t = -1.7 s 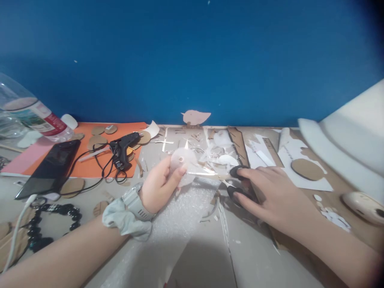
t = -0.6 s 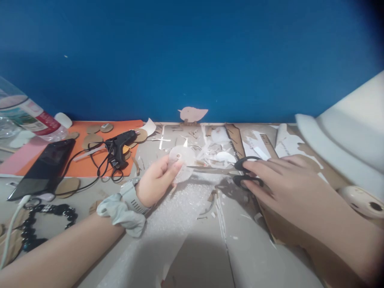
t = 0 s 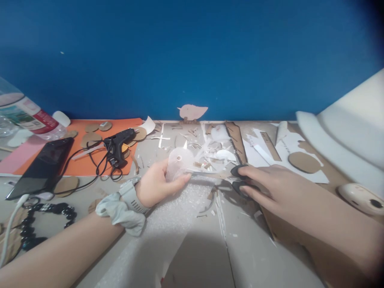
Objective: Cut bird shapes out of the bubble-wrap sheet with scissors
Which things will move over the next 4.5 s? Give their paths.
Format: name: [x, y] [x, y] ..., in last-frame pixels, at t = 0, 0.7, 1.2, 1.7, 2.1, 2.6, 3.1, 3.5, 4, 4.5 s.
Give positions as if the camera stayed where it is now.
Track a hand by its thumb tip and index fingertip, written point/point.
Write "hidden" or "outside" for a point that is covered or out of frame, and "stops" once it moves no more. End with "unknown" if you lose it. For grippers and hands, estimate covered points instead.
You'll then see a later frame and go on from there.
pink bird cutout covered in bubble wrap: [179, 163] [177, 159] [174, 157] [174, 156] [174, 156] [174, 158] [174, 157] [174, 157] [173, 156] [171, 155]
black-handled scissors: [222, 176] [223, 175] [223, 174] [223, 174] [224, 174] [224, 173] [223, 173] [221, 174] [219, 174] [213, 174]
left hand: [189, 176]/[188, 172] [185, 167]/[175, 181] [183, 162]/[174, 179] [182, 161]/[174, 178] [183, 163]/[174, 180] [183, 165]/[176, 183] [181, 164]/[176, 180] stops

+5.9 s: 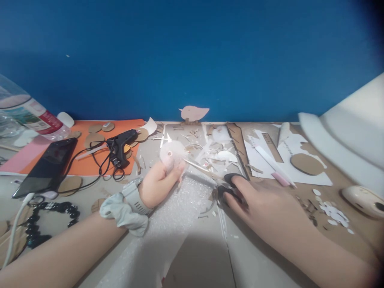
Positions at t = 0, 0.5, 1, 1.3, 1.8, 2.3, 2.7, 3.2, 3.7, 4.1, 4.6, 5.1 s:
black-handled scissors: [214, 176] [212, 177] [216, 174] [216, 174] [216, 174] [216, 173] [217, 173] [219, 173] [217, 174] [220, 172] stops
right hand: [231, 190]/[236, 190] [230, 191]/[235, 192] [234, 189]/[240, 188] [235, 186]/[238, 185] [235, 188]/[239, 186] [234, 186]/[239, 186] [236, 186]/[241, 186] [238, 185]/[240, 181] [236, 188]/[236, 181] [238, 186]/[241, 180] [239, 183]/[242, 179] [236, 183]/[238, 178]

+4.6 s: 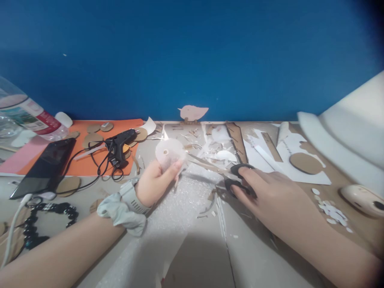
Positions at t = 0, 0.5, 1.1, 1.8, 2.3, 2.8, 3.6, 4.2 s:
right hand: [238, 183]/[241, 178] [236, 183]/[238, 178] [236, 185]/[239, 182] [234, 185]/[239, 183] [236, 185]/[240, 183] [234, 186]/[240, 185] [236, 186]/[242, 188] [234, 185]/[237, 183]

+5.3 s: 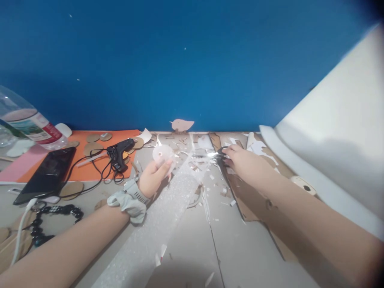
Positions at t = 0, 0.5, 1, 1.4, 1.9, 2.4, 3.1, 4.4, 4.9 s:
pink bird cutout covered in bubble wrap: [163, 155] [163, 156] [164, 157] [167, 159] [170, 161] [171, 161] [170, 162] [169, 163] [172, 160]
left hand: [172, 160]/[171, 172] [172, 160]/[170, 174] [172, 161]/[170, 176] [175, 163]/[173, 179] [178, 165]/[174, 180] [178, 166]/[174, 180] [179, 168]/[174, 181] [177, 165]/[177, 179] [181, 169]/[182, 174]
right hand: [227, 159]/[222, 156] [206, 181]/[212, 191] [204, 177]/[207, 185] [184, 159]/[188, 168] [187, 161]/[190, 167] [187, 162]/[190, 168] [185, 165]/[188, 172] stops

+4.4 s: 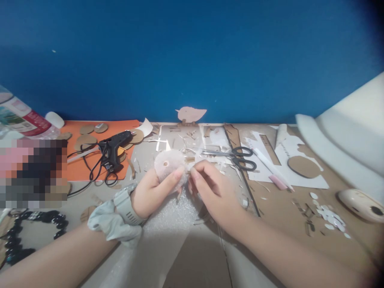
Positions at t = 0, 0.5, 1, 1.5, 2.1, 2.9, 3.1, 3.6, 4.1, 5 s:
pink bird cutout covered in bubble wrap: [170, 166] [175, 162] [175, 162] [174, 162] [173, 163] [174, 164] [175, 165] [173, 163] [168, 158] [168, 165]
left hand: [181, 170]/[181, 188] [187, 175]/[188, 180] [188, 175]/[187, 182] [184, 174]/[186, 176] [185, 175]/[184, 181] [185, 175]/[185, 178] [185, 176]/[186, 177] [183, 174]/[184, 179] [179, 167]/[181, 175] [183, 171]/[181, 171]
right hand: [193, 172]/[195, 186] [196, 170]/[198, 183] [196, 169]/[199, 184] [199, 174]/[190, 167] [197, 177]/[189, 172] [196, 177]/[190, 173] [196, 177]/[189, 172] [196, 177]/[188, 172] [195, 181]/[182, 168] [192, 171]/[191, 178]

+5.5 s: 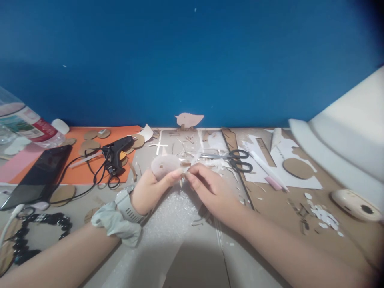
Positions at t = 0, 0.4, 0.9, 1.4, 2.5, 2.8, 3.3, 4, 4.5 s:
pink bird cutout covered in bubble wrap: [166, 167] [168, 171] [173, 175] [181, 170] [180, 169] [184, 172] [180, 167] [184, 178] [178, 175]
left hand: [179, 169]/[181, 171] [174, 165]/[178, 174] [168, 168]/[180, 175] [175, 168]/[183, 169] [176, 168]/[182, 169] [179, 170]/[181, 178] [177, 167]/[183, 165] [184, 177]/[189, 179] [178, 170]/[185, 171]
right hand: [191, 174]/[190, 183] [190, 175]/[191, 186] [186, 176]/[184, 180] [193, 170]/[186, 172] [205, 159]/[194, 164] [204, 161]/[204, 175] [200, 162]/[202, 175] [197, 166]/[202, 178] [196, 169]/[192, 175]

